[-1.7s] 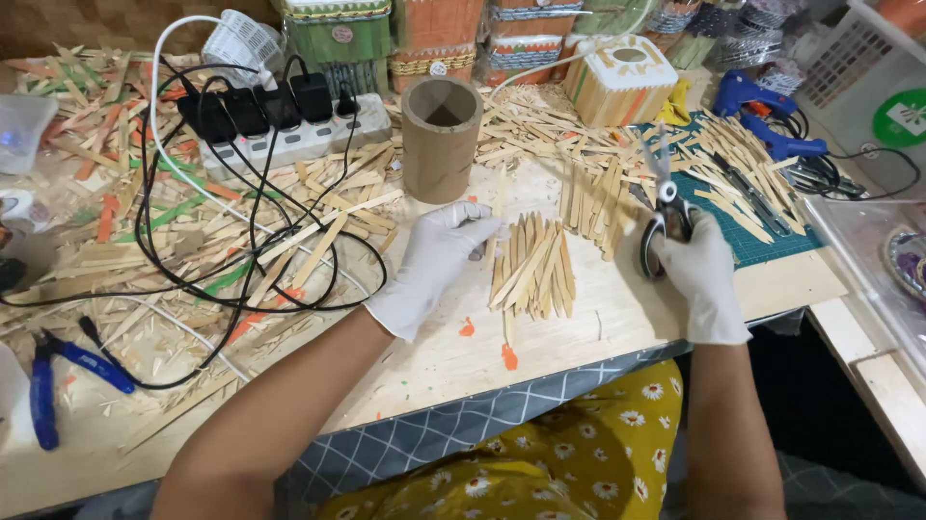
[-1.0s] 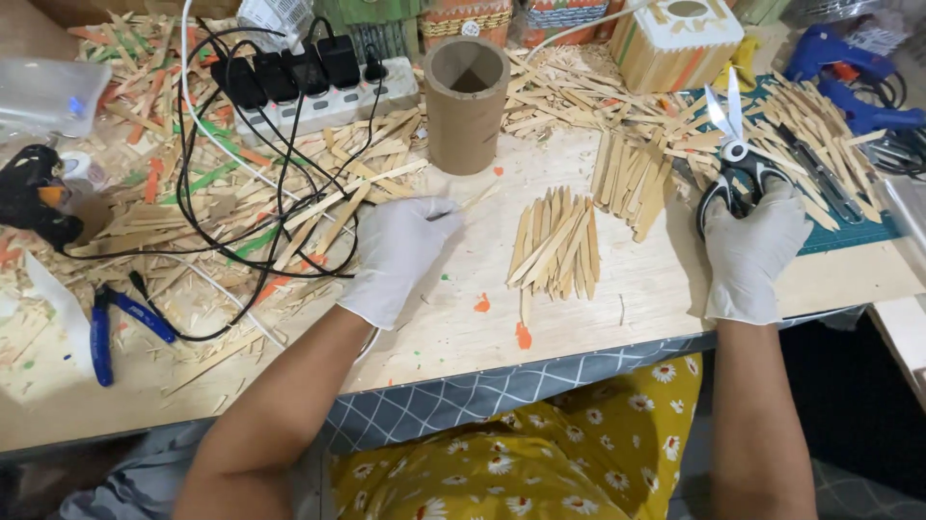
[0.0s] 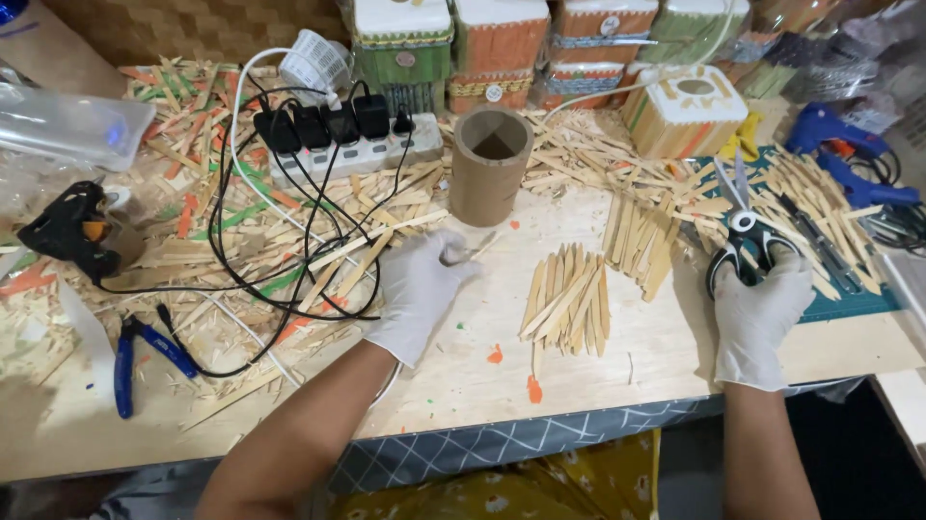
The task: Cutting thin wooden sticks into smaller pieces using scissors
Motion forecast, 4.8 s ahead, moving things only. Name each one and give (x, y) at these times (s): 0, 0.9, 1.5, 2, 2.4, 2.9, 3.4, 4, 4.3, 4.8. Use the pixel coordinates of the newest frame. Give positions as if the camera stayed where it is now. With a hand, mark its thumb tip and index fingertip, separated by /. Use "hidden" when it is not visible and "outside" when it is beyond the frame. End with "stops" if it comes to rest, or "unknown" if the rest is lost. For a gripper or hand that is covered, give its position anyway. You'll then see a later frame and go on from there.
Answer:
black and white scissors: (742, 221) (742, 217) (736, 223) (735, 223) (772, 239) (659, 292) (729, 263) (637, 320) (594, 333) (584, 335)
thin wooden stick: hidden hidden (578, 287) (576, 274) (576, 246) (634, 245) (636, 291) (600, 233) (588, 295) (606, 275)
left hand: (482, 269)/(458, 261) (474, 274)/(480, 248) (563, 319)/(544, 311) (553, 293)/(556, 285) (550, 263)/(549, 269) (596, 269)/(601, 273) (599, 316)/(606, 311) (561, 287)/(573, 291) (575, 310)/(572, 328) (572, 315)/(563, 339)
right hand: (728, 257)/(764, 247) (729, 259)/(769, 241) (725, 265)/(765, 244) (723, 266)/(763, 247) (720, 258)/(771, 252) (616, 326)/(605, 319) (642, 292)/(643, 299) (590, 369)/(590, 359) (575, 389)/(572, 371) (570, 393)/(559, 374)

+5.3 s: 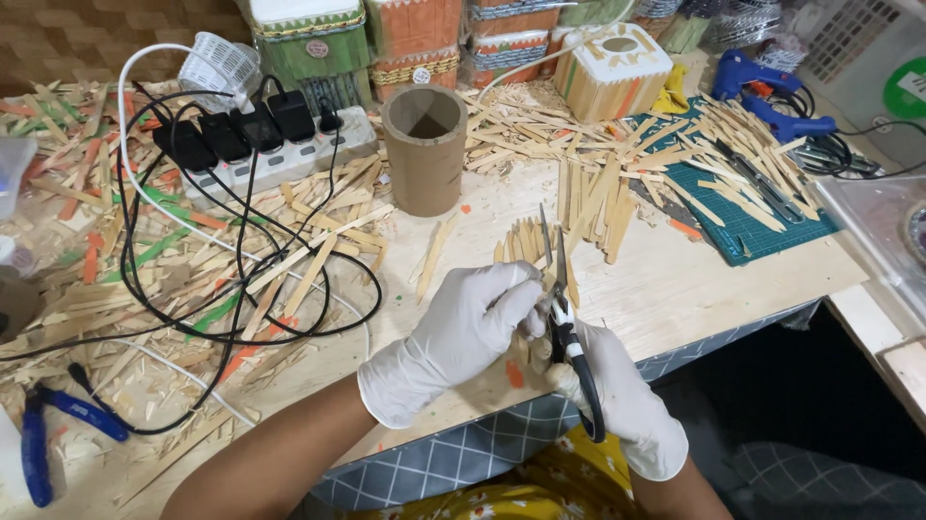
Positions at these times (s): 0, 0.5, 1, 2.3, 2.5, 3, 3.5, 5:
left hand: (537, 283)/(533, 318) (539, 285)/(525, 322) (536, 280)/(517, 327) (534, 281)/(505, 320) (533, 283)/(504, 321) (530, 290)/(528, 311) (528, 286)/(521, 310) (535, 283)/(521, 316)
right hand: (557, 373)/(544, 360) (553, 371)/(539, 355) (544, 360)/(541, 357) (537, 345)/(554, 356) (542, 361)/(549, 358) (535, 349)/(533, 349) (526, 342)/(540, 348) (550, 365)/(527, 350)

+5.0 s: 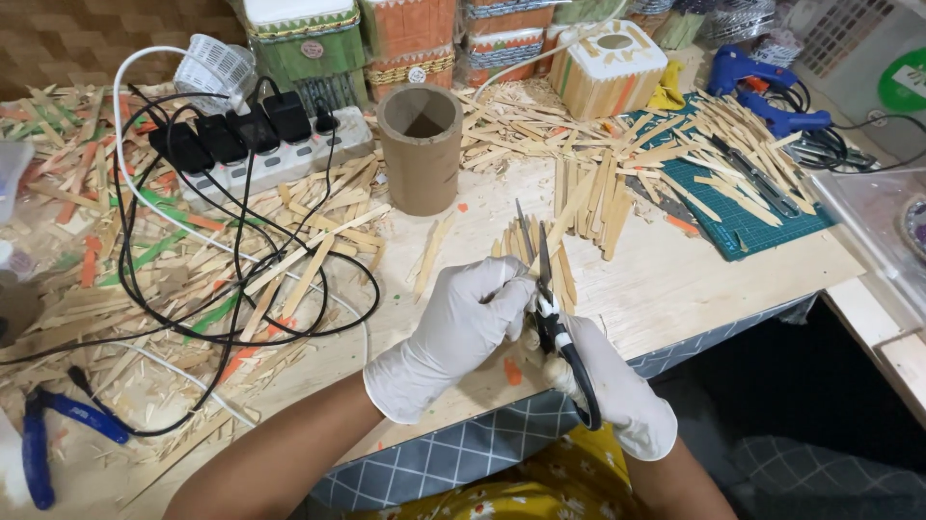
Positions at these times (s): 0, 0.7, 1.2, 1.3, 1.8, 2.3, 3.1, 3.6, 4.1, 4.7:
black and white scissors: (546, 300) (548, 304) (544, 302) (543, 301) (563, 280) (555, 287) (553, 290) (550, 290) (545, 290) (543, 302)
thin wooden stick: (564, 222) (569, 221) (563, 223) (563, 222) (535, 270) (539, 258) (537, 259) (554, 228) (551, 221) (541, 222)
left hand: (530, 280)/(516, 314) (530, 286)/(533, 310) (530, 282)/(530, 310) (521, 277)/(516, 304) (523, 278)/(520, 306) (532, 264)/(529, 280) (534, 270)/(534, 295) (535, 268)/(532, 298) (527, 265)/(526, 300) (512, 257)/(516, 272)
right hand: (545, 362)/(524, 348) (524, 336)/(520, 335) (528, 337)/(532, 334) (531, 336)/(537, 333) (547, 340)/(551, 326) (535, 341)/(550, 337) (532, 346)/(547, 339) (528, 348)/(539, 338) (518, 345)/(535, 337) (544, 363)/(541, 358)

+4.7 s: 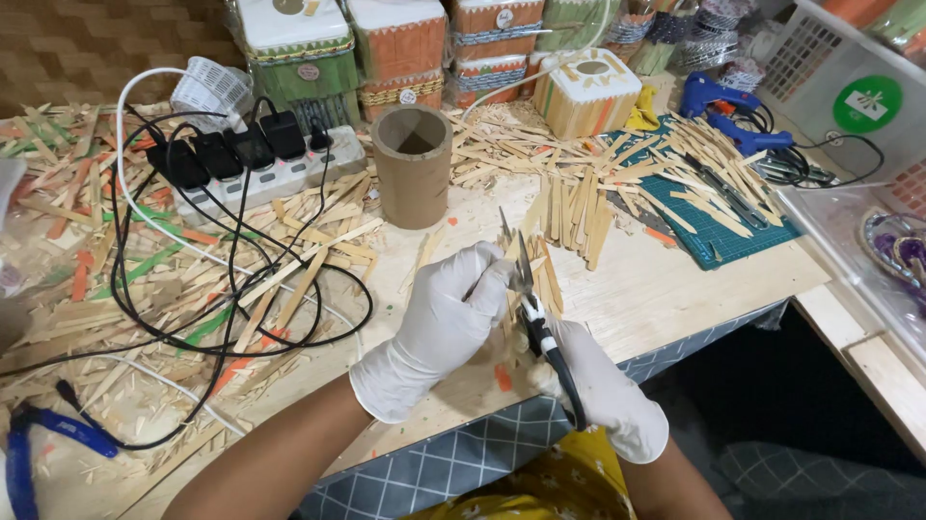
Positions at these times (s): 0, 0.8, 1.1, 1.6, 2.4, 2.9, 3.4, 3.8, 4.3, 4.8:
black and white scissors: (531, 308) (529, 299) (534, 301) (532, 300) (532, 314) (559, 299) (547, 301) stops
thin wooden stick: (528, 231) (517, 265) (521, 264) (532, 243) (514, 232) (535, 274) (535, 266) (528, 268) stops
left hand: (501, 265)/(505, 279) (510, 271)/(502, 311) (514, 271)/(507, 312) (506, 269)/(500, 304) (494, 266)/(497, 280) (530, 300)/(532, 313) (517, 279)/(517, 293) (513, 277)/(516, 293) (513, 282)/(511, 296) (515, 289)/(514, 302)
right hand: (533, 365)/(530, 364) (498, 359)/(505, 341) (495, 344)/(507, 342) (515, 354)/(519, 340) (525, 378)/(514, 346) (553, 359)/(545, 327) (538, 357)/(539, 332) (532, 355)/(530, 335) (532, 359)/(535, 328) (522, 352)/(529, 328)

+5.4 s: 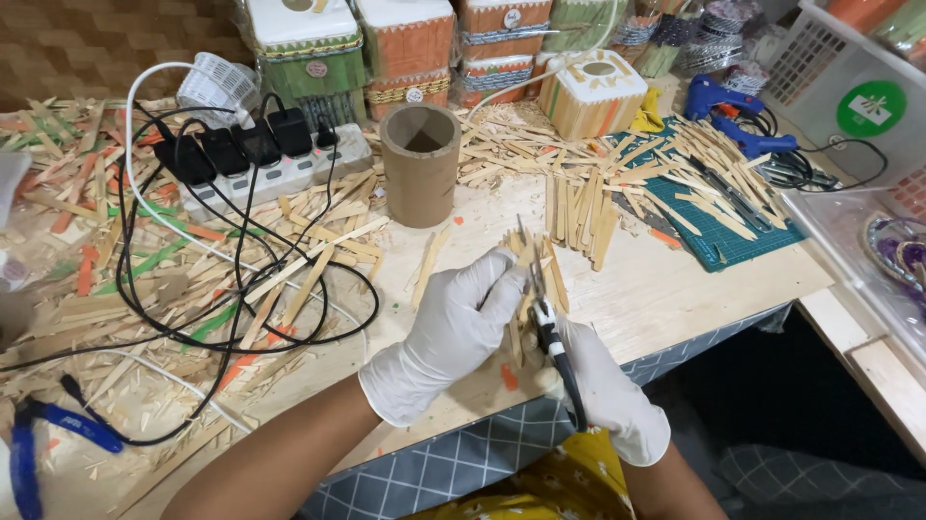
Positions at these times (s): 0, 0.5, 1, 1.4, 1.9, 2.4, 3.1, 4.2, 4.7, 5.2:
black and white scissors: (543, 312) (550, 307) (549, 312) (549, 312) (548, 313) (546, 308) (614, 277) (633, 287) (614, 257) (634, 275)
thin wooden stick: (525, 260) (537, 277) (536, 281) (535, 282) (534, 285) (532, 284) (560, 311) (422, 276) stops
thin wooden stick: hidden hidden hidden hidden hidden hidden hidden (514, 249) (547, 275) (562, 279)
left hand: (517, 272)/(509, 292) (533, 289)/(528, 312) (543, 288)/(533, 315) (539, 291)/(531, 316) (536, 293)/(528, 318) (528, 288)/(522, 318) (530, 326)/(532, 337) (509, 265)/(526, 251) (524, 306)/(536, 266) (522, 295)/(534, 259)
right hand: (528, 360)/(523, 341) (518, 369)/(518, 340) (539, 380)/(527, 348) (535, 381)/(539, 348) (529, 381)/(533, 349) (536, 368)/(534, 352) (549, 318)/(566, 305) (570, 314)/(570, 302) (550, 282)/(563, 274) (564, 278)/(582, 282)

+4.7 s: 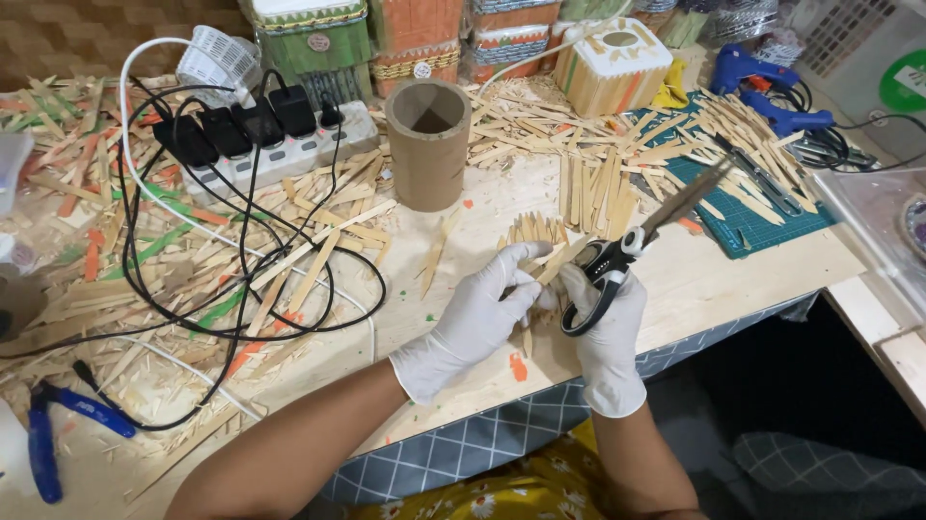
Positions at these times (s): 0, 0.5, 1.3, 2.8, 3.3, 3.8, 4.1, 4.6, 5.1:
black and white scissors: (632, 241) (654, 260) (677, 228) (559, 300) (560, 298) (561, 298) (564, 300) (560, 299) (568, 308)
thin wooden stick: (561, 260) (578, 264) (582, 257) (586, 222) (585, 217) (579, 215) (584, 215) (576, 221) (591, 224)
left hand: (537, 292)/(551, 250) (535, 281)/(548, 243) (542, 279)/(540, 264) (537, 276)/(539, 278) (535, 275)/(536, 280) (540, 277)/(542, 275) (541, 281)/(540, 289) (537, 280)/(535, 299) (545, 288)/(541, 305)
right hand: (564, 267)/(579, 259) (579, 263)/(598, 267) (593, 252)/(601, 260) (528, 346)/(531, 340) (546, 355)/(545, 339) (551, 357)/(555, 345) (547, 354)/(562, 347) (548, 360)/(556, 350) (553, 362)/(559, 350)

